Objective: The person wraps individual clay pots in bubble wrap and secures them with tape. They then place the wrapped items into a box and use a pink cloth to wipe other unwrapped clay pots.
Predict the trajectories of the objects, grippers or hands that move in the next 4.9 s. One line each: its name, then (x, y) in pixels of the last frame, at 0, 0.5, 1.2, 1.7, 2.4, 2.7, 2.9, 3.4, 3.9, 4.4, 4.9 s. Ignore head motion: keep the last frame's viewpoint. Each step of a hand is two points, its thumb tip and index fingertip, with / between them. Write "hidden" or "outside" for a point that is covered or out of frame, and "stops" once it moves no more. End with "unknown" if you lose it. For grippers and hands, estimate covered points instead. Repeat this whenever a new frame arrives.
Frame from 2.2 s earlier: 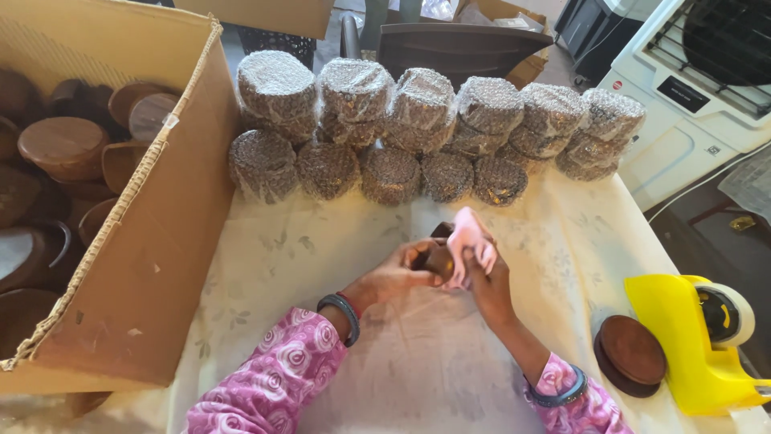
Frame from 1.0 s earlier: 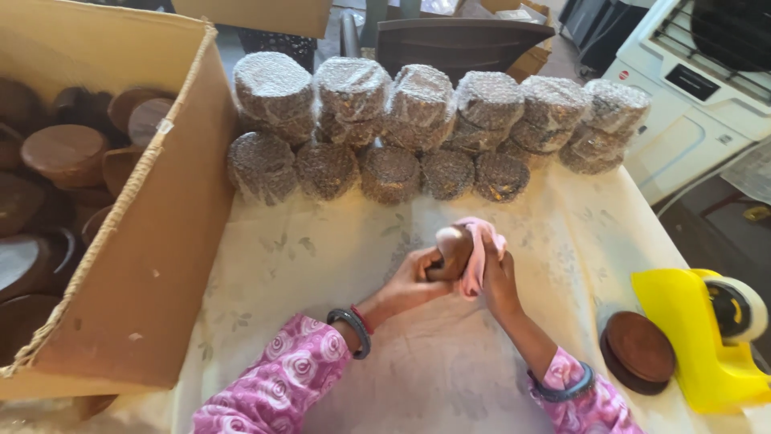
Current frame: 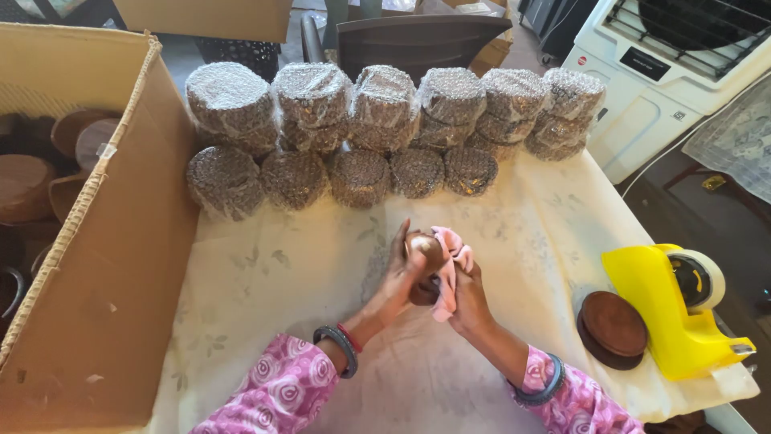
brown round notched pot: (423, 265) (414, 264) (413, 272) (412, 267) (420, 262) (406, 263) (411, 269) (409, 265) (408, 261) (411, 250) (410, 253)
pink cloth: (449, 269) (426, 273) (431, 296) (423, 286) (432, 289) (418, 278) (454, 245) (447, 243) (415, 298) (445, 264) (447, 260)
left hand: (419, 252)/(407, 221) (413, 256)/(421, 234) (407, 261)/(404, 223) (401, 250)/(413, 231) (420, 262)/(416, 222) (395, 240)/(412, 227) (391, 238)/(419, 239) (391, 239)/(407, 225) (415, 266)/(405, 217) (392, 243)/(404, 209) (390, 234)/(416, 231)
right hand: (448, 253)/(440, 237) (420, 287)/(422, 264) (425, 272)/(420, 264) (419, 281)/(423, 280) (426, 271)/(422, 269) (418, 286)/(427, 278) (448, 255)/(455, 249) (438, 253)/(451, 253) (411, 297)/(402, 286) (433, 254)/(441, 261) (435, 247)/(447, 258)

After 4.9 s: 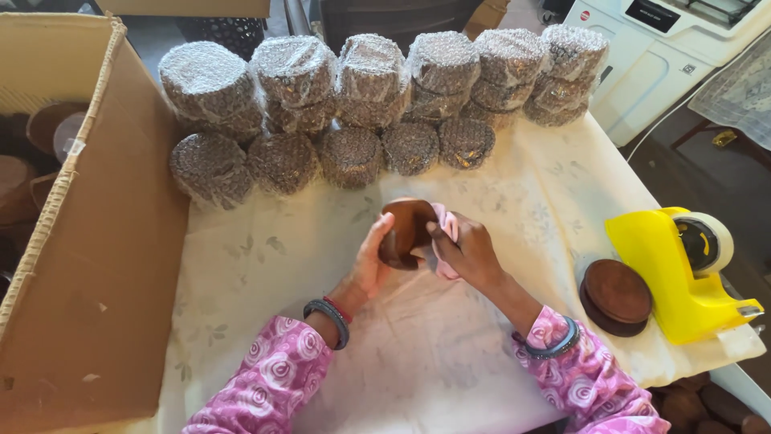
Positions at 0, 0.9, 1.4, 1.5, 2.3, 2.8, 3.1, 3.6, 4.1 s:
brown round notched pot: (407, 234) (408, 237) (416, 240) (411, 239) (412, 243) (406, 242) (409, 254) (414, 246) (409, 236)
pink cloth: (446, 239) (421, 270) (423, 279) (432, 273) (414, 275) (431, 261) (423, 235) (445, 230) (450, 244)
left hand: (385, 216)/(412, 211) (400, 225)/(404, 198) (405, 225)/(412, 200) (406, 232)/(406, 197) (409, 234)/(415, 201) (389, 215)/(414, 202) (394, 220)/(434, 214) (413, 238)/(420, 213) (391, 223)/(396, 201)
right hand: (432, 226)/(445, 236) (414, 268)/(412, 257) (403, 283)/(426, 279) (421, 268)/(420, 266) (422, 276)/(411, 260) (436, 272)/(419, 261) (429, 263)/(416, 235) (439, 238)/(442, 227) (433, 236)/(438, 248)

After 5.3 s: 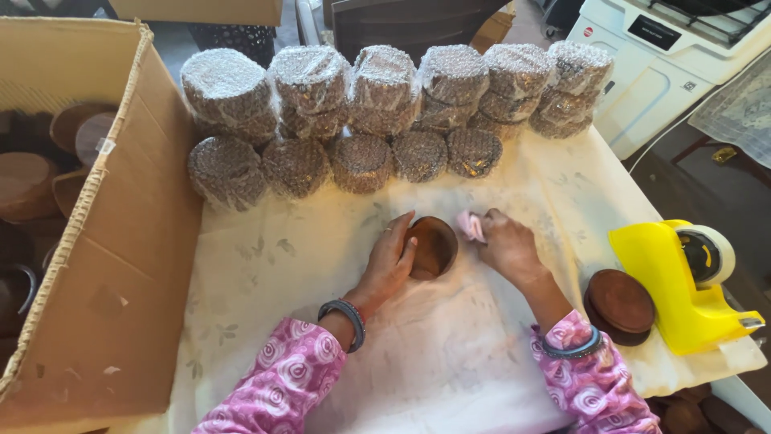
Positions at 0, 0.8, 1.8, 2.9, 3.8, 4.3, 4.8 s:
brown round notched pot: (429, 247) (436, 275) stops
pink cloth: (470, 225) (528, 307) (505, 260) (508, 255) (584, 301) stops
left hand: (412, 239)/(411, 212) (412, 239)/(412, 218) (41, 213)/(14, 161) (126, 244)/(120, 227) (326, 286)/(327, 281) (353, 295)/(357, 287) (352, 295)/(357, 287)
right hand: (480, 240)/(482, 230) (542, 323)/(522, 298) (491, 266)/(499, 239) (493, 265)/(504, 236) outside outside outside

